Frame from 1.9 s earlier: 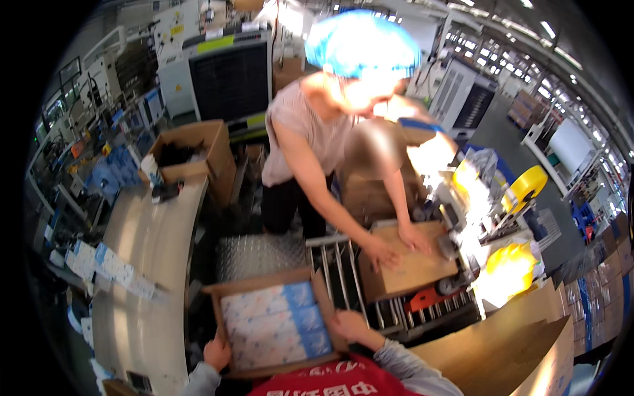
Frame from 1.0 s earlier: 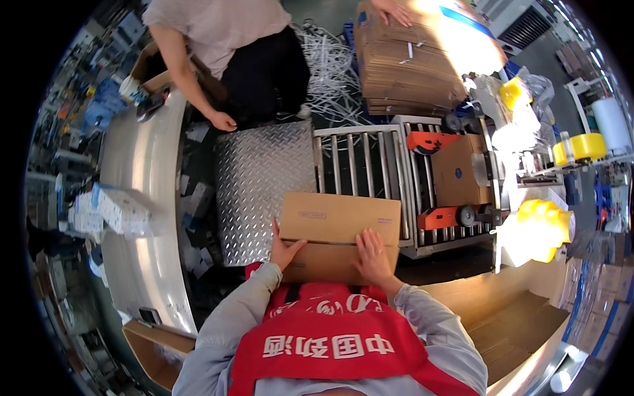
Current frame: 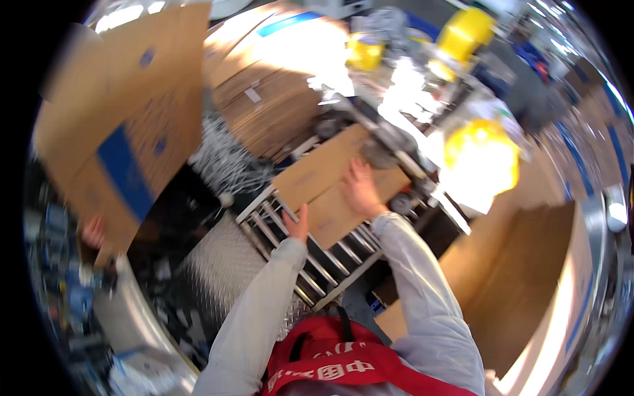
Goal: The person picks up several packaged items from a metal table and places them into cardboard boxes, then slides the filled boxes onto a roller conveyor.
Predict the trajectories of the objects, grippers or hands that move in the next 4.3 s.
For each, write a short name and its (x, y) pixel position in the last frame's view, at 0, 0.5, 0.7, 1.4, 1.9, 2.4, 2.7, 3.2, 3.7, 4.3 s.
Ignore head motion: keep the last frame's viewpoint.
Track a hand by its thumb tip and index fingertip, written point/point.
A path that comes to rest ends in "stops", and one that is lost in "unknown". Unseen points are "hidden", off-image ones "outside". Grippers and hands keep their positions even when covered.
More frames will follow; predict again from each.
filled cardboard box: (339, 184) (350, 234) (350, 234) (350, 234) hidden hidden hidden hidden hidden hidden
folding cardboard carton: (555, 312) (554, 342) (559, 360) (225, 364) (230, 357) (241, 348) (251, 353) (218, 331) (239, 358) (253, 325)
left hand: (304, 206)/(282, 206) (278, 328)/(276, 316) (273, 326)/(274, 314) (165, 365)/(154, 356) (194, 383)/(156, 365) (271, 357)/(237, 330) (272, 392)/(264, 381) (182, 344)/(168, 335) (215, 365)/(212, 349) (212, 348)/(197, 342)
right hand: (343, 185)/(345, 170) (491, 362)/(523, 358) outside/(535, 394) (361, 334)/(347, 329) (274, 297)/(275, 262) (250, 328)/(224, 309) (275, 335)/(268, 313) (286, 300)/(281, 301) (262, 381)/(251, 353) (301, 302)/(309, 270)

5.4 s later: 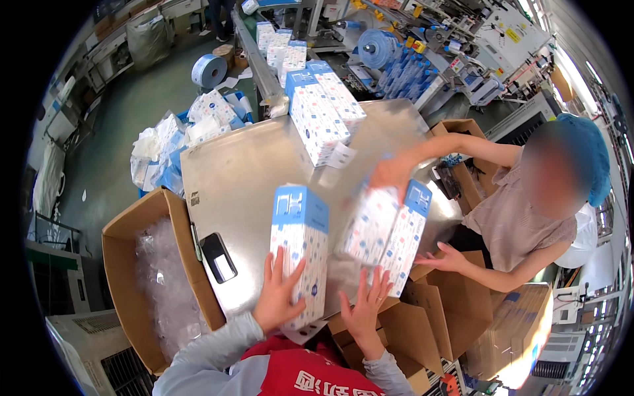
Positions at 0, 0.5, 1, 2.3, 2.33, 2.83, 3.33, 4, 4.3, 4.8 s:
blue and white tissue pack: (299, 252) (259, 241) (271, 244) (371, 342) (365, 339) (367, 348) stops
blue and white tissue pack: (317, 119) (320, 122) (305, 298) (351, 355) stops
blue and white tissue pack: (293, 61) (293, 61) (293, 61) (293, 61) (293, 61) (359, 148) (282, 309) (393, 346) (379, 337) (384, 340)
left hand: (300, 299)/(302, 259) (276, 284)/(253, 250) (270, 272)/(255, 231) (370, 344)/(371, 338) (370, 323)/(371, 316) (331, 193)/(336, 169) (197, 312)/(189, 301) (175, 291)/(169, 290) (243, 300)/(241, 294) (178, 288)/(177, 282)
right hand: (343, 290)/(364, 268) (338, 162)/(346, 158) (319, 314)/(286, 302) (358, 351)/(386, 339) (357, 349)/(385, 336) (354, 337)/(357, 332) (327, 291)/(303, 265) (377, 352)/(398, 339) (368, 346)/(379, 328) (378, 351)/(384, 343)

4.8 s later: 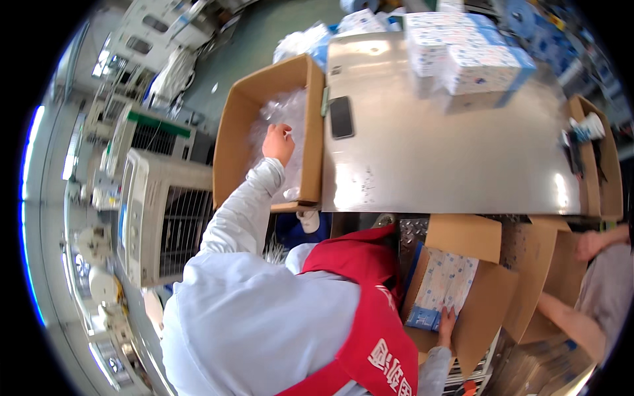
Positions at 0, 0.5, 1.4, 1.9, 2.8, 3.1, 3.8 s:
pair of blue and white tissue packs: hidden hidden hidden (469, 36) (469, 36) (469, 36) (443, 53)
left hand: (287, 135)/(288, 131) (275, 181)/(275, 183) (418, 286)/(417, 271) outside (397, 207)/(410, 195) (383, 171)/(391, 155) (455, 80)/(436, 49)
right hand: (441, 307)/(451, 305) (438, 318)/(443, 313) (420, 320)/(419, 326) (424, 327)/(425, 328) (459, 287)/(465, 281) (462, 96)/(467, 84) (452, 87)/(482, 69)

